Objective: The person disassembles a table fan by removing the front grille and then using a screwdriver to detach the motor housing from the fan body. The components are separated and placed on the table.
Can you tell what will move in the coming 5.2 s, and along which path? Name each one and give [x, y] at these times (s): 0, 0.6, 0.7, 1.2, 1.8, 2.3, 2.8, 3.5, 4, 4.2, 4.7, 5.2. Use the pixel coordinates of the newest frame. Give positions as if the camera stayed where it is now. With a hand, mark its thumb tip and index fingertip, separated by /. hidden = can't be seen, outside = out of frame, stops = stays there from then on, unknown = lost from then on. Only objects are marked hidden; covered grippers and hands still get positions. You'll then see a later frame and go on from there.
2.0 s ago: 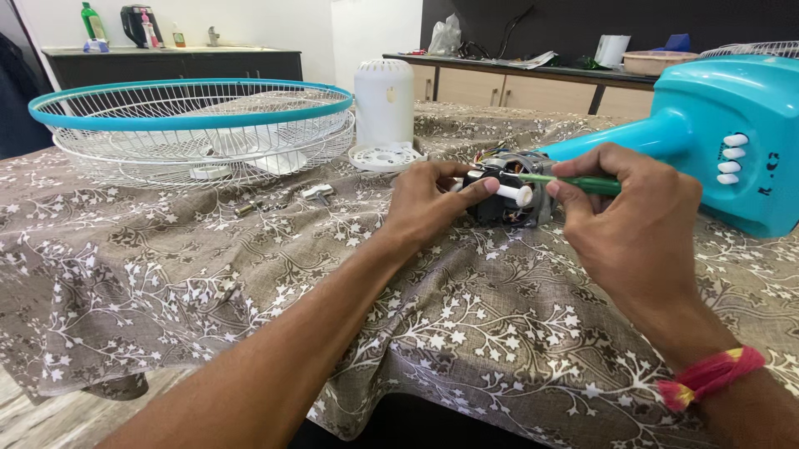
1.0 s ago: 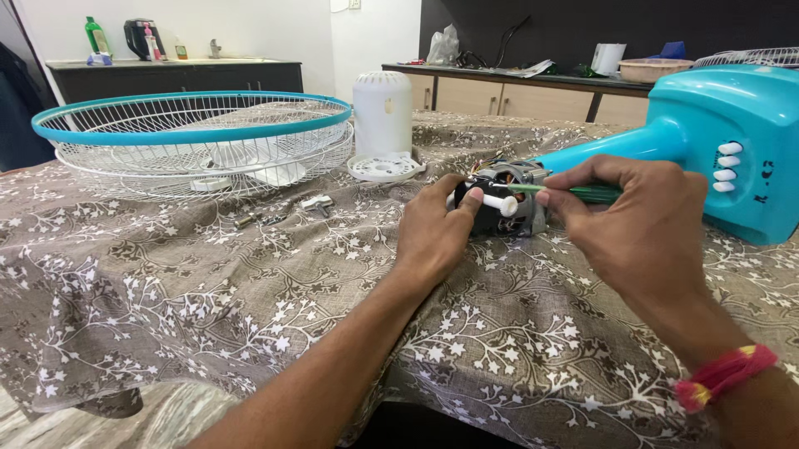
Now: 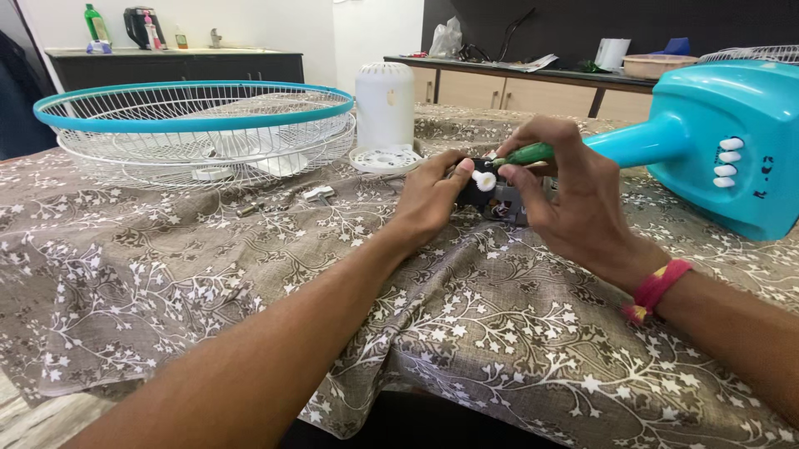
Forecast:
green screwdriver: [526, 155] [527, 160] [528, 162] [523, 174] [539, 154] [534, 160] [545, 156] [528, 182] [531, 170] [532, 189] [537, 163] [520, 184]
right hand: [503, 165]/[521, 130] [509, 164]/[518, 145] [514, 168]/[518, 148] [493, 177]/[504, 159] [516, 161]/[522, 136] [511, 165]/[525, 148] [522, 154]/[543, 145] [508, 187]/[512, 180] [509, 173]/[512, 164] [517, 186]/[506, 185] [509, 166]/[530, 150] [504, 185]/[515, 175]

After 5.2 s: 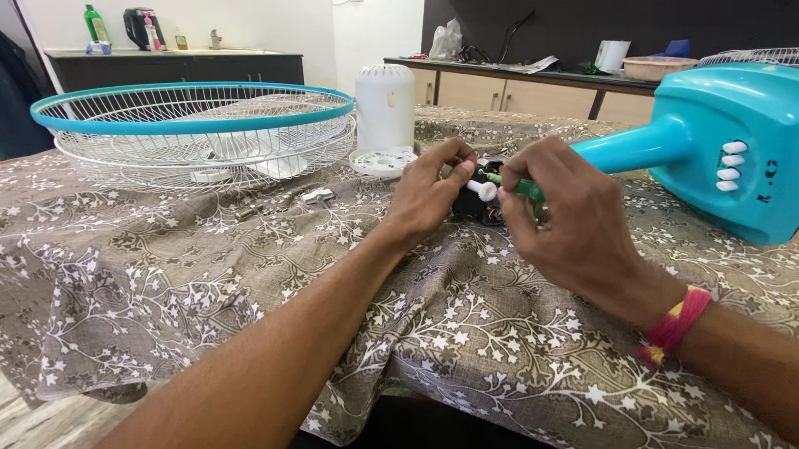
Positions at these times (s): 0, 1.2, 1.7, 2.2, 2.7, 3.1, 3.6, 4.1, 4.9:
green screwdriver: [522, 187] [533, 168] [533, 168] [536, 176] [536, 171] [548, 172] [538, 177] [538, 175] [545, 174]
fan motor with white knob: [483, 196] [483, 194] [492, 194] stops
right hand: [505, 188]/[517, 178] [506, 175]/[527, 161] [516, 172]/[519, 164] [524, 177]/[518, 165] [531, 158]/[545, 157] [523, 176]/[531, 172] [527, 162]/[540, 156] [527, 185]/[538, 164] [526, 183]/[530, 176]

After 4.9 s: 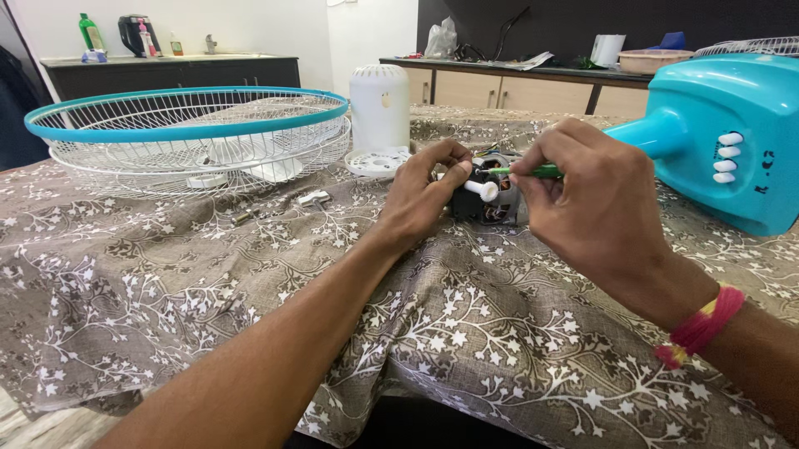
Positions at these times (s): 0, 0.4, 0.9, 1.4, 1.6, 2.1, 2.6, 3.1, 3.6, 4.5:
right hand: [520, 180]/[523, 173] [519, 169]/[540, 157] [518, 181]/[518, 164] [526, 166]/[536, 158] [536, 166]/[533, 166] [527, 169]/[539, 160] [527, 182]/[519, 176] [527, 162]/[532, 156] [512, 177]/[525, 151] [504, 176]/[529, 147]

